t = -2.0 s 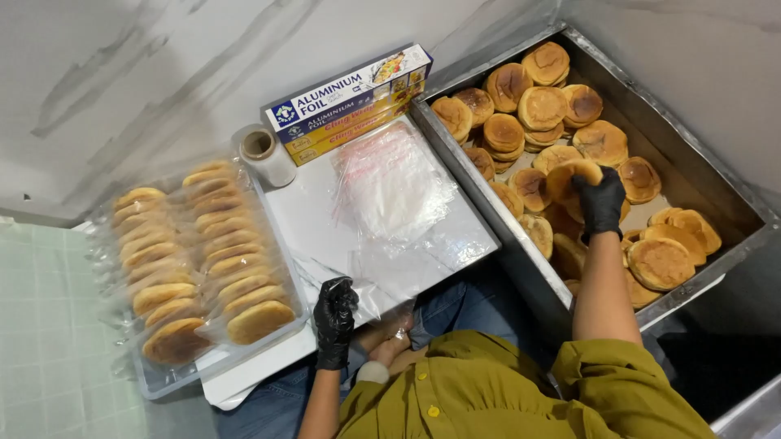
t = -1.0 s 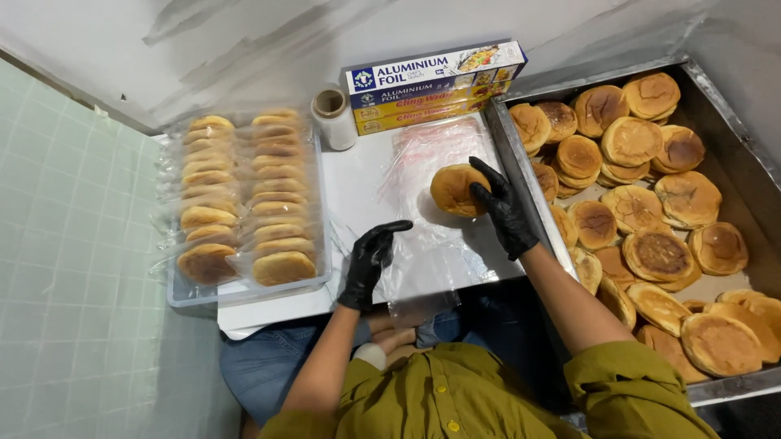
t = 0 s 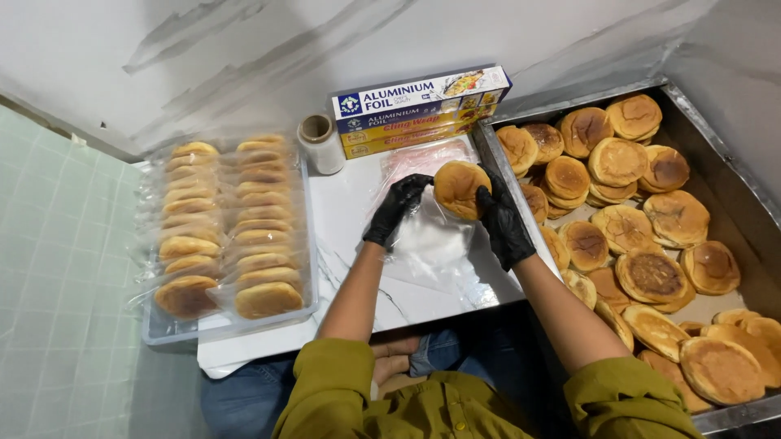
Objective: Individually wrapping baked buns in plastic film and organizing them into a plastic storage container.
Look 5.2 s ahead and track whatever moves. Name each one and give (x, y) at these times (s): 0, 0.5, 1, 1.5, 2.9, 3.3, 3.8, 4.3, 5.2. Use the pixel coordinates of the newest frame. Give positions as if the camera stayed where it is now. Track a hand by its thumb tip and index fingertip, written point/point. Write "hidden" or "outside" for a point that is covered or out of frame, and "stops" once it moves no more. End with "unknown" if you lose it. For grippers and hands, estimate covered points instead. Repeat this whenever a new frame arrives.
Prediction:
round golden bun: (461, 190) (454, 198) (476, 176) (453, 204) (452, 214) (454, 215) (446, 223) (433, 224) (437, 212)
clear plastic bag: (439, 244) (427, 249) (424, 247) (428, 265) (444, 238) (446, 238) (440, 239) (435, 228) (437, 214)
left hand: (424, 190)/(427, 179) (421, 205)/(431, 194) (424, 211)/(425, 202) (428, 233)/(431, 223) (440, 222)/(434, 198) (440, 219)/(435, 196) (437, 217)/(433, 192) (434, 219)/(430, 184) (436, 203)/(425, 178)
right hand: (482, 192)/(478, 174) (464, 197)/(458, 197) (483, 184)/(496, 168) (463, 210)/(458, 182) (458, 203)/(462, 180) (469, 193)/(474, 191) (458, 209)/(464, 194) (483, 185)/(485, 181) (456, 202)/(459, 202)

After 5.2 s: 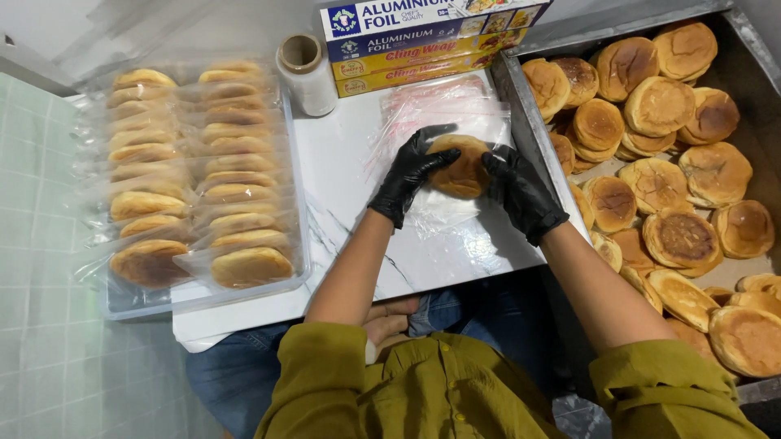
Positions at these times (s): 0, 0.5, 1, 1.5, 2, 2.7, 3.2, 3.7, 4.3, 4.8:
round golden bun: (459, 166) (459, 178) (471, 160) (472, 164) (468, 180) (464, 168) (468, 162) (474, 164) (480, 159) (471, 163)
clear plastic bag: (459, 168) (459, 173) (471, 151) (472, 154) (465, 168) (466, 157) (469, 150) (474, 152) (481, 148) (469, 152)
left hand: (459, 155)/(445, 122) (451, 147)/(463, 139) (458, 161)/(457, 143) (453, 159)/(454, 140) (447, 148)/(459, 145) (441, 141)/(448, 137) (446, 143)/(449, 137) (457, 288)/(459, 285) (351, 348)/(330, 348) (429, 336)/(423, 331)
right hand: (483, 154)/(486, 154) (470, 169)/(471, 147) (498, 147)/(497, 135) (500, 137)/(501, 122) (477, 165)/(481, 154) (502, 131)/(496, 133) (499, 137)/(515, 112) (510, 140)/(513, 111) (519, 134)/(495, 131) (489, 153)/(492, 129)

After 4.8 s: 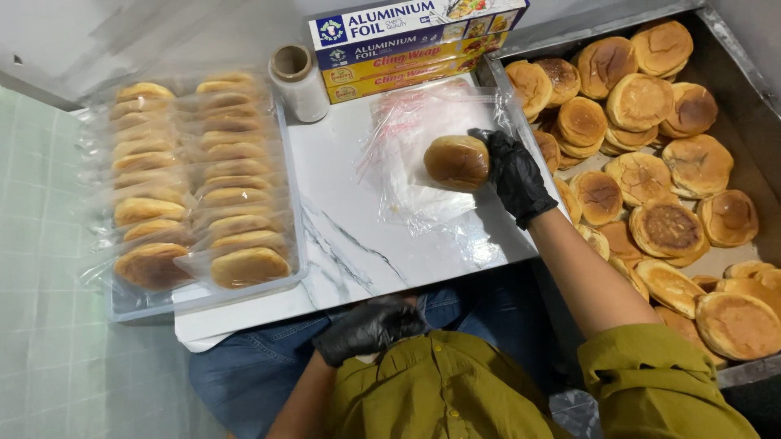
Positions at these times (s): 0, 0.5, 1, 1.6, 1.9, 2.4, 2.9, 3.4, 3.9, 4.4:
round golden bun: (456, 162) (449, 173) (438, 165) (442, 137) (443, 146) (442, 148) (437, 149) (434, 161) (438, 162) (439, 153)
clear plastic bag: (454, 151) (448, 160) (439, 154) (442, 137) (444, 146) (443, 148) (439, 149) (436, 160) (444, 162) (447, 154)
left hand: (420, 328)/(415, 325) (424, 147)/(429, 132) (415, 139)/(409, 132) (415, 143)/(406, 132) (403, 151)/(401, 143) (410, 150)/(414, 142) (405, 138)/(395, 131) (398, 148)/(381, 133) (468, 182)/(460, 140) (438, 165)/(436, 142)
right hand: (473, 152)/(475, 129) (468, 146)/(482, 131) (481, 139)/(484, 134) (483, 146)/(485, 138) (485, 146)/(487, 141) (492, 142)/(492, 143) (491, 142)/(493, 143) (480, 145)/(491, 126) (476, 146)/(484, 125) (487, 138)/(493, 117)

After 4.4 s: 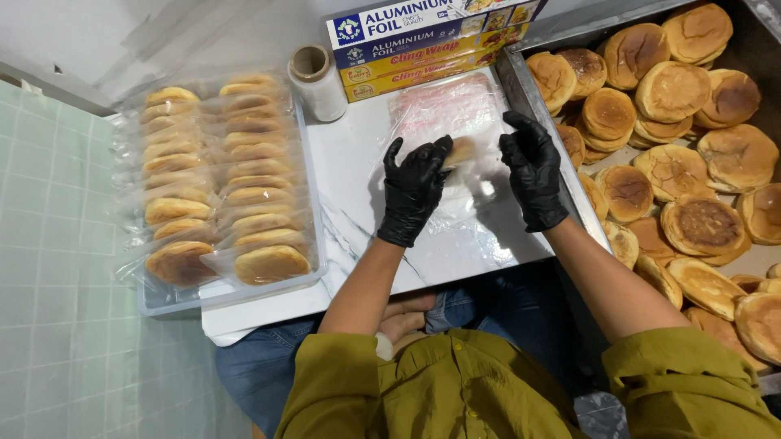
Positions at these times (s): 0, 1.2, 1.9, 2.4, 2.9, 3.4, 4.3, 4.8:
round golden bun: (454, 152) (463, 161) (463, 169) (466, 168) (487, 158) (488, 153) stops
clear plastic bag: (463, 154) (464, 160) (464, 167) (467, 166) (485, 154) (487, 149) (490, 149) (493, 146)
left hand: (454, 164)/(450, 141) (462, 178)/(445, 143) (458, 179)/(445, 150) (458, 179)/(447, 154) (457, 187)/(452, 157) (454, 154)/(445, 133) (439, 161)/(437, 166) (448, 154)/(437, 157)
right hand: (504, 136)/(510, 114) (477, 146)/(482, 136) (487, 146)/(493, 146) (489, 143)/(489, 146) (493, 138)/(497, 130) (503, 134)/(498, 138) (511, 137)/(506, 142) (516, 135)/(512, 139)

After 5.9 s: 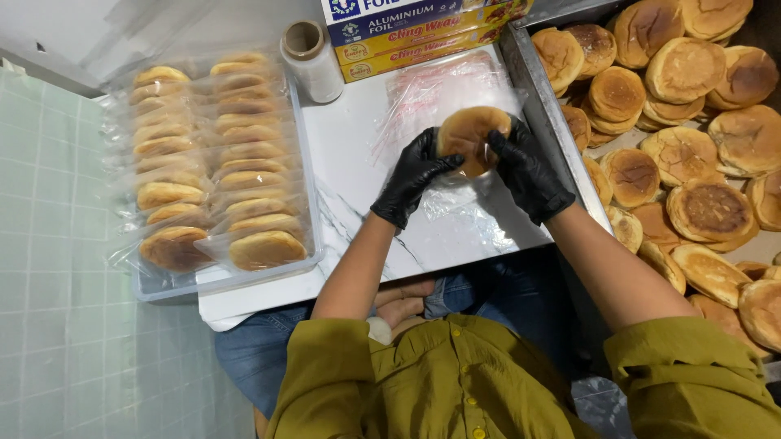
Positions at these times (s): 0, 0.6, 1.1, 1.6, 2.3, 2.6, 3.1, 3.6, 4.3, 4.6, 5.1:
round golden bun: (473, 139) (433, 113) (434, 111) (468, 138) (441, 148) (209, 226) (157, 246) (173, 259) (175, 265) stops
clear plastic bag: (475, 137) (431, 111) (431, 109) (468, 134) (441, 142) (213, 221) (159, 241) (175, 255) (174, 261) stops
left hand: (464, 161)/(453, 134) (432, 132)/(418, 118) (434, 135)/(420, 117) (459, 157)/(446, 130) (424, 180)/(406, 150) (196, 259)/(175, 221) (140, 268)/(132, 238) (162, 275)/(154, 243) (185, 254)/(153, 191) (419, 192)/(413, 151) (466, 146)/(450, 102)
right hand: (487, 131)/(487, 118) (461, 163)/(479, 109) (488, 141)/(492, 111) (467, 145)/(472, 131) (432, 166)/(417, 154) (460, 173)/(438, 162) (459, 174)/(439, 163) (455, 177)/(433, 167) (508, 116)/(499, 110) (543, 106)/(541, 103) (730, 115)/(727, 115)

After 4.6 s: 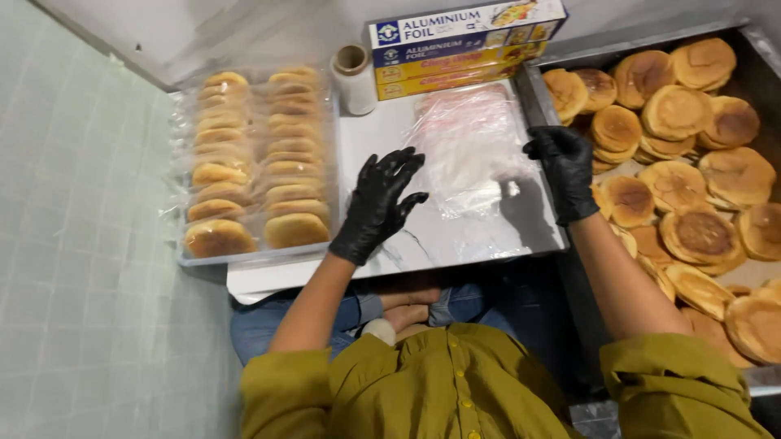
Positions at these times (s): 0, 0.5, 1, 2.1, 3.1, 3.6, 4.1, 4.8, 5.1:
clear plastic bag: (473, 159) (473, 159) (461, 151) (456, 164) (451, 153) (453, 150) (461, 168) (467, 181) (465, 191)
left hand: (425, 196)/(423, 157) (469, 165)/(457, 126) (470, 148)/(473, 114) (457, 162)/(452, 140) (457, 137)/(439, 119) (418, 125)/(394, 99) (451, 143)/(445, 122) (447, 152)/(449, 149) (430, 150)/(438, 142)
right hand: (537, 131)/(535, 129) (697, 147)/(696, 148) (555, 154)/(569, 125) (493, 135)/(494, 129) (448, 164)/(467, 121) (486, 142)/(483, 129) (492, 137)/(494, 129) (516, 136)/(512, 137) (504, 132)/(503, 135)

